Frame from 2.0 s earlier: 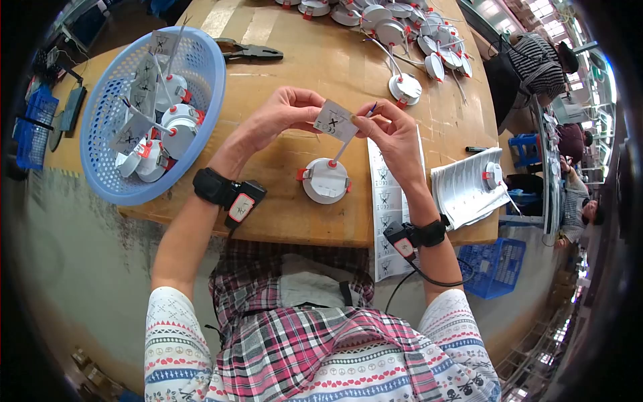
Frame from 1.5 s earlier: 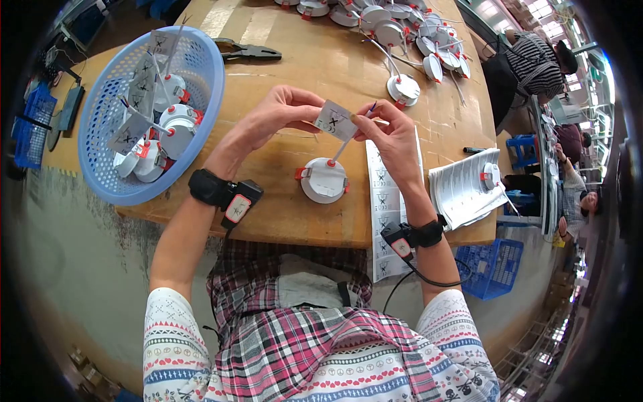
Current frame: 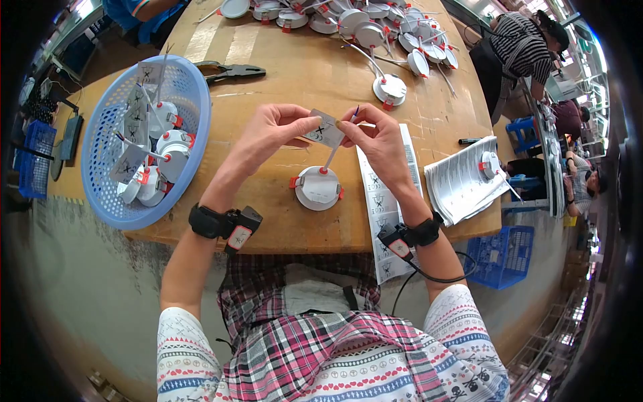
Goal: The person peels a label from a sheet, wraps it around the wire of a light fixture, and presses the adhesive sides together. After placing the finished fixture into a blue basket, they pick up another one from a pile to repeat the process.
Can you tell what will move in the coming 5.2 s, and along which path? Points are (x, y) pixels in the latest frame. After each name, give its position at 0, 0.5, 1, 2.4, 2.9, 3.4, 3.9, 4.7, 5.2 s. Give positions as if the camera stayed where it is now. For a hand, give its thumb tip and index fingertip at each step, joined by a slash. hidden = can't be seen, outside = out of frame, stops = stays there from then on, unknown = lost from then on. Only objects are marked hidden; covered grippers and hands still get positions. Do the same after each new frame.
white round light fixture with red clips: (318, 188) (318, 188) (321, 188) (333, 191) (325, 192) (327, 192) (327, 195) (325, 192) (324, 191)
left hand: (314, 119)/(318, 122) (314, 119)/(313, 127) (310, 113)/(312, 119) (301, 118)/(307, 128) (307, 121)/(311, 127) (307, 123)/(311, 130) (305, 124)/(309, 132) (334, 206)/(319, 173) (335, 205)/(319, 170)
right hand: (342, 124)/(342, 121) (343, 124)/(342, 122) (340, 123)/(340, 122) (341, 122)/(338, 128) (342, 122)/(345, 129) (343, 128)/(343, 121) (345, 129)/(343, 134) (354, 127)/(354, 122) (338, 144)/(336, 150)

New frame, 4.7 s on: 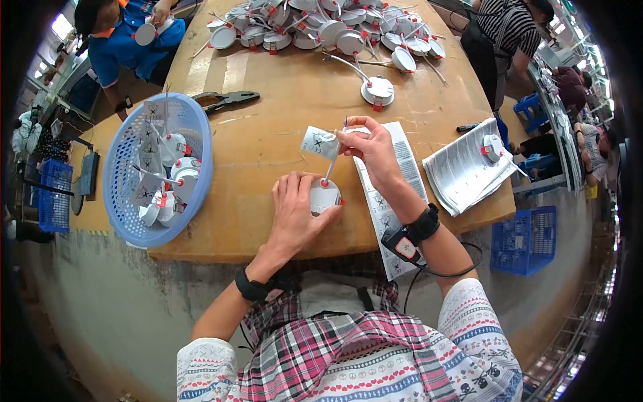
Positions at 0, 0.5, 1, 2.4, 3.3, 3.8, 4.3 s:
white round light fixture with red clips: (323, 197) (323, 196) (324, 197) (292, 204) (311, 209) (311, 176) (235, 72)
silver printed label: (320, 143) (320, 142) (314, 144) (313, 145) (312, 140) (299, 114) (232, 25)
left hand: (334, 209)/(317, 181) (335, 208)/(316, 178) (334, 207)/(314, 178) (298, 172)/(305, 183) (306, 169)/(312, 181) (296, 163)/(289, 150) (265, 220)/(264, 207)
right hand: (341, 132)/(343, 128) (328, 151)/(328, 156) (328, 140)/(326, 151) (347, 116)/(331, 121) (324, 130)/(321, 128) (313, 130)/(312, 146) (237, 33)/(232, 43)

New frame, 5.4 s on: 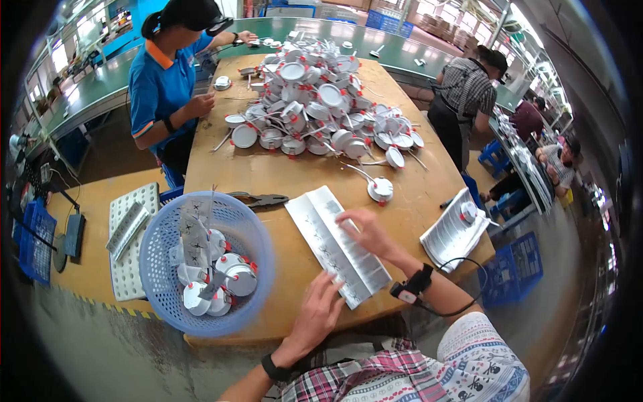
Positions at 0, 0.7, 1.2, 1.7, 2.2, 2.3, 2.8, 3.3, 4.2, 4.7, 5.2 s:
white round light fixture with red clips: (380, 189) (379, 182) (369, 201) (360, 253) (354, 267) (350, 269) (338, 265) (335, 267) (325, 262) stops
sheet of printed labels: (337, 246) (379, 256) (401, 252) (402, 253) (402, 253) (402, 253) (402, 253) (402, 253) (399, 260) (404, 258) (397, 260)
silver printed label: hidden hidden hidden hidden hidden hidden hidden hidden (402, 224) (385, 220) (383, 229)
left hand: (341, 301)/(342, 283) (385, 312)/(391, 287) (403, 302)/(408, 281) (370, 266)/(361, 241) (358, 279)/(363, 255) (355, 282)/(359, 259) (343, 276)/(349, 258) (350, 277)/(353, 261) (370, 218)/(371, 223) (368, 212)/(373, 215) (367, 216)/(369, 220)
right hand: (344, 228)/(341, 221) (378, 191)/(381, 171) (364, 209)/(374, 198) (363, 222)/(364, 224) (334, 209)/(323, 222) (336, 209)/(326, 220) (339, 198)/(330, 203) (410, 225)/(402, 224) (409, 249)/(405, 246) (385, 222)/(385, 213) (383, 223)/(387, 215)

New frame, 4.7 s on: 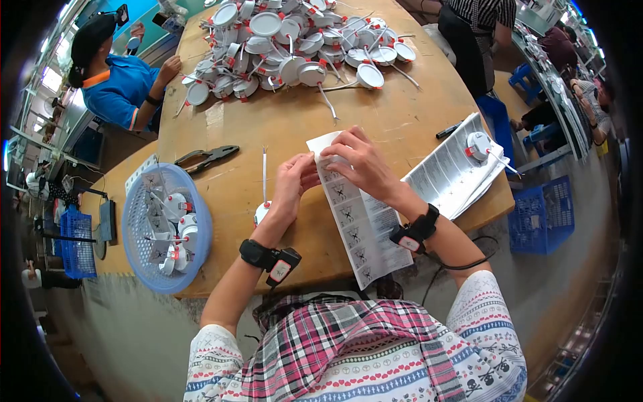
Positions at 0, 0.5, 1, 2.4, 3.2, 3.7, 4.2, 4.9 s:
white round light fixture with red clips: (264, 213) (264, 213) (264, 213) (264, 213) (264, 213) (264, 213) (264, 213) (277, 218)
sheet of printed labels: (360, 213) (356, 213) (356, 209) (371, 214) (367, 196) (368, 202) (371, 210) (371, 210)
silver printed label: (332, 164) (330, 175) (330, 171) (347, 169) (427, 138) (444, 135) (326, 198) (314, 180)
left hand: (309, 154)/(320, 157) (316, 157)/(324, 161) (320, 156)/(328, 160) (328, 152)/(337, 158) (319, 150)/(316, 161) (362, 227)/(355, 199) (328, 193)/(330, 187) (290, 228)/(257, 202)
right hand: (332, 167)/(329, 155) (331, 168)/(332, 158) (331, 166)/(334, 160) (343, 163)/(343, 156) (452, 122)/(453, 119) (448, 119)/(447, 113) (315, 181)/(316, 155) (332, 182)/(335, 181)

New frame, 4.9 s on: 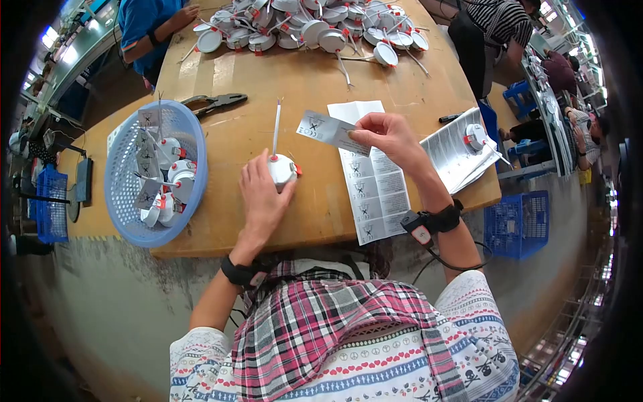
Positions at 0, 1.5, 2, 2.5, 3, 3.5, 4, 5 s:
white round light fixture with red clips: (281, 171) (304, 187) (304, 187) (304, 187) (304, 187) (304, 187) (305, 186) (307, 182)
silver printed label: (334, 132) (307, 144) (305, 137) (305, 136) (305, 137) (304, 137) (305, 139) (302, 132)
left hand: (295, 183)/(264, 151) (289, 140)/(294, 142) (289, 130)/(293, 133) (288, 130)/(292, 133) (289, 132)/(294, 135) (288, 132)/(294, 134) (289, 132)/(297, 132) (314, 190)/(301, 166)
right hand: (354, 135)/(354, 136) (325, 142)/(324, 134) (324, 131)/(323, 118) (323, 130)/(324, 117) (322, 131)/(324, 116) (325, 131)/(327, 116) (298, 128)/(309, 131) (307, 138)/(318, 132)

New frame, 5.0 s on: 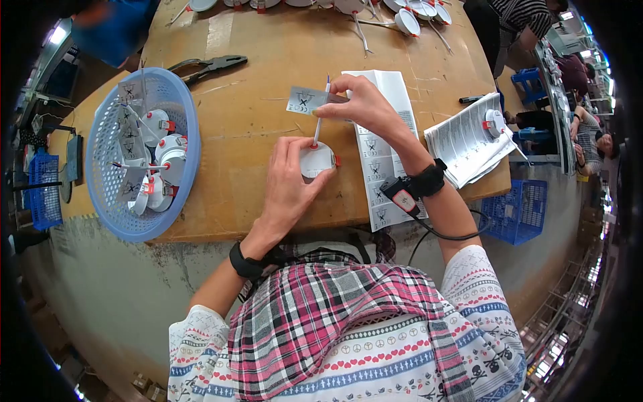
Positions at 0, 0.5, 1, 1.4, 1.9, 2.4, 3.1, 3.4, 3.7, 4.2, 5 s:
silver printed label: (313, 103) (317, 109) (317, 118) (314, 113) (317, 106) stops
left hand: (326, 171)/(312, 142) (284, 124)/(285, 108) (337, 101)/(349, 101) (321, 97)/(326, 99) (305, 94)/(312, 93) (302, 91)/(310, 94) (301, 93)/(309, 93) (301, 93)/(310, 94) (302, 92)/(311, 93) (301, 94)/(311, 94) (299, 81)/(309, 94)
right hand: (319, 109)/(331, 102) (327, 101)/(332, 97) (333, 116)/(335, 107) (334, 112)/(341, 104) (335, 102)/(339, 100) (337, 99)/(339, 97) stops

